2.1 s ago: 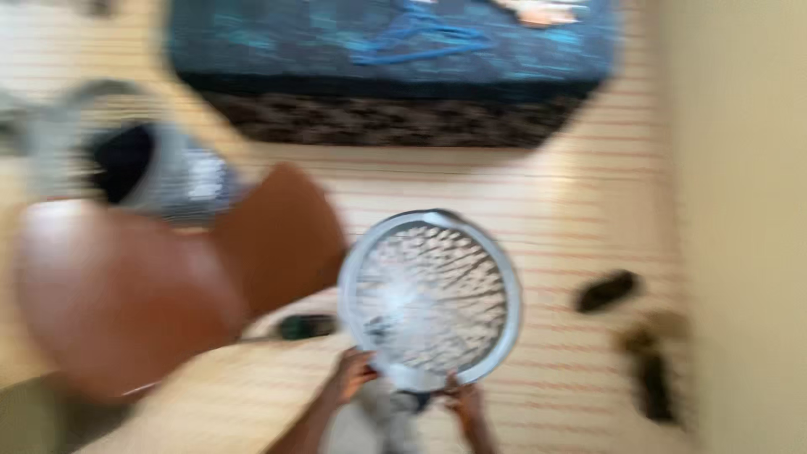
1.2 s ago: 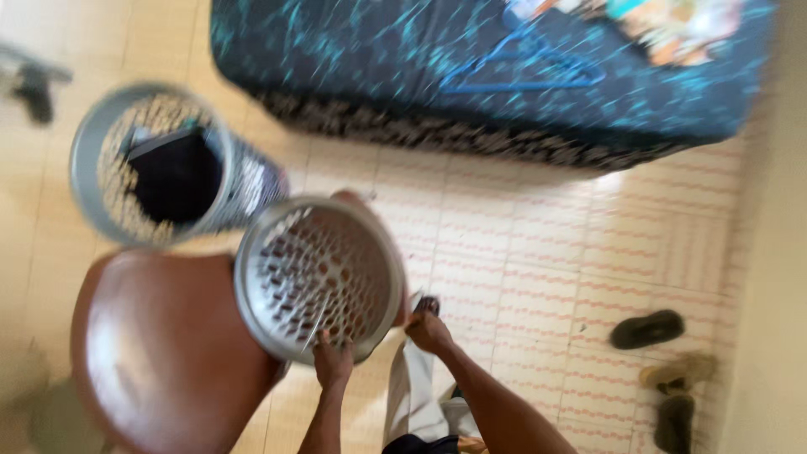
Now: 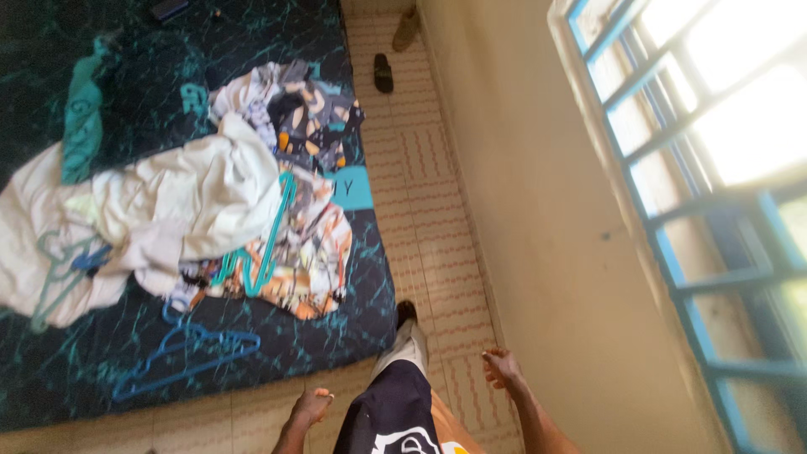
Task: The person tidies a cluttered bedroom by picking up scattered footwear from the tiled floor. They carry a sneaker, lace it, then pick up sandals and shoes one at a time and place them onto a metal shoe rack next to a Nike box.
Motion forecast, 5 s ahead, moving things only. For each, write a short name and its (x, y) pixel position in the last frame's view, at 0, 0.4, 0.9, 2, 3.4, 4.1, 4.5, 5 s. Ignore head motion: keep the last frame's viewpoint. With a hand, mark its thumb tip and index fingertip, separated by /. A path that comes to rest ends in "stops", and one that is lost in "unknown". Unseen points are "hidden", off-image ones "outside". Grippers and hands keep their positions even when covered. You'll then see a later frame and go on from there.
beige lace-up sneaker: (406, 29) (406, 29) (406, 29) (406, 29) (336, 4) (387, 142) (394, 238) (404, 394)
left hand: (340, 390)/(334, 388) (387, 204)/(380, 206) (398, 69)/(396, 74) (391, 16)/(389, 15) outside (410, 80)/(411, 93) (408, 193)/(405, 206) (431, 363)/(432, 368)
right hand: (478, 345)/(480, 345) (475, 188)/(476, 192) (465, 52)/(465, 58) (407, 13)/(411, 9) outside (354, 89)/(390, 117) (363, 209)/(405, 229) (369, 386)/(413, 403)

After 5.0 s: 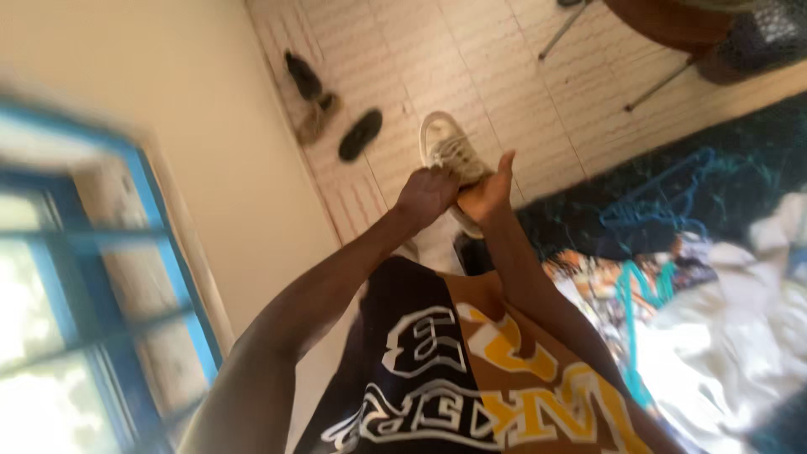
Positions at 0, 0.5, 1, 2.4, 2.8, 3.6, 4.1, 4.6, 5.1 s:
beige lace-up sneaker: (455, 161) outside outside outside outside outside outside outside outside
left hand: (449, 194)/(447, 188) outside outside outside outside outside outside outside outside
right hand: (514, 155)/(455, 152) outside outside outside outside outside outside outside outside

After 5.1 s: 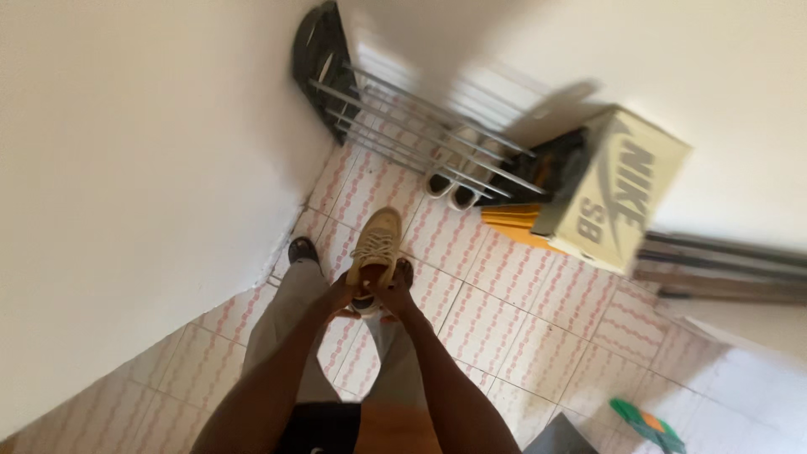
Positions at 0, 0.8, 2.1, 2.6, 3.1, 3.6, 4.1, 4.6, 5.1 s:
beige lace-up sneaker: (376, 255) (355, 143) (380, 119) hidden hidden hidden hidden hidden hidden
left hand: (368, 282)/(364, 273) (353, 167)/(346, 157) (419, 282)/(420, 287) outside/(395, 447) outside outside outside outside outside
right hand: (373, 279)/(385, 273) (365, 165)/(366, 166) (407, 286)/(405, 285) outside/(377, 442) outside outside outside outside outside

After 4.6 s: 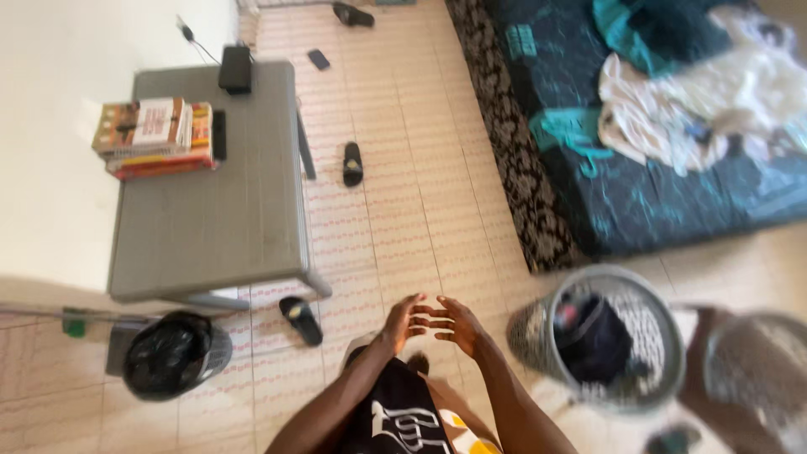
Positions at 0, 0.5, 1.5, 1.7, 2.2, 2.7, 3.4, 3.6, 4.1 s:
dark blue phone: (318, 59) (318, 59) (318, 59) (318, 59) (318, 59) (318, 59) outside outside (398, 4)
left hand: (416, 293)/(427, 297) (458, 131)/(463, 142) outside outside outside (330, 65)/(316, 63) (383, 6)/(379, 6) outside (393, 11)/(394, 19)
right hand: (445, 300)/(435, 300) (457, 137)/(449, 150) outside outside outside (365, 29)/(368, 31) outside/(379, 1) outside (366, 10)/(381, 24)

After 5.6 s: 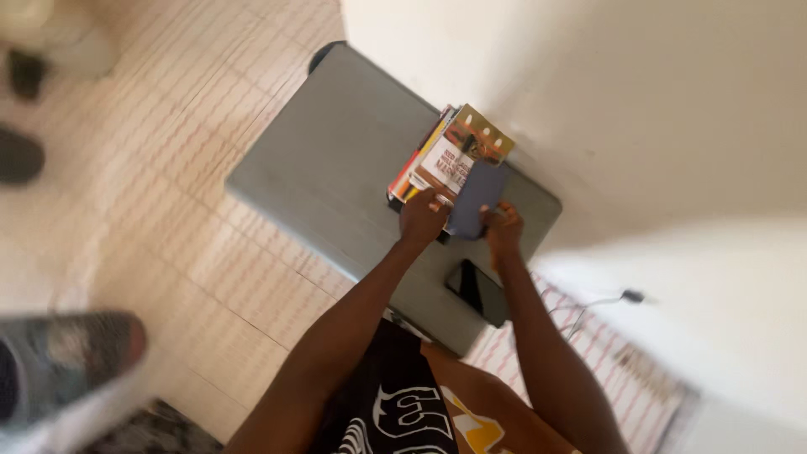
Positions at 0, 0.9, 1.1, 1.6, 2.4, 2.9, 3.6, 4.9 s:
dark blue phone: (478, 199) (474, 172) (475, 165) (475, 165) hidden hidden hidden hidden
black slide sandal with gold badge: (406, 316) (406, 316) (406, 316) (406, 316) (406, 316) (391, 303) (249, 316) outside
left hand: (450, 203)/(443, 189) (445, 182)/(442, 175) (411, 190)/(413, 180) (327, 312)/(329, 306) (334, 377)/(333, 374) (329, 332)/(325, 324) (195, 363)/(188, 357) outside
right hand: (484, 205)/(490, 199) (481, 193)/(499, 189) (474, 215)/(486, 210) (363, 357)/(362, 350) (376, 346)/(375, 346) (373, 307)/(366, 308) (200, 320)/(199, 327) outside

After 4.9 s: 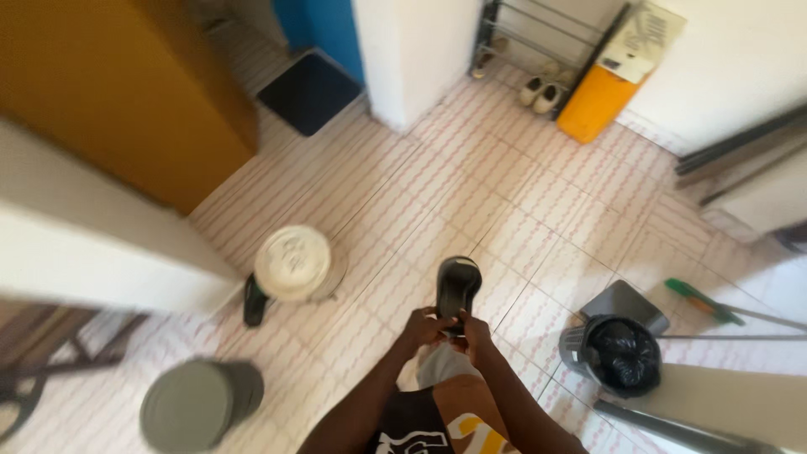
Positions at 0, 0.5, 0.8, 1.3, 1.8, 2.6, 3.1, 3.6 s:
black slide sandal with gold badge: (456, 293) (483, 119) (483, 67) (484, 31) (487, 37) (486, 49) (494, 35) (493, 42)
left hand: (454, 320)/(447, 316) (474, 150)/(467, 146) (472, 92)/(467, 94) (466, 51)/(460, 54) (470, 56)/(469, 53) (471, 65)/(471, 62) (477, 60)/(474, 56) (464, 91)/(461, 95)
right hand: (463, 310)/(454, 322) (479, 150)/(477, 158) (476, 99)/(479, 109) (473, 53)/(474, 62) (480, 56)/(487, 56) (480, 65)/(484, 67) (487, 51)/(490, 51) (481, 64)/(489, 64)

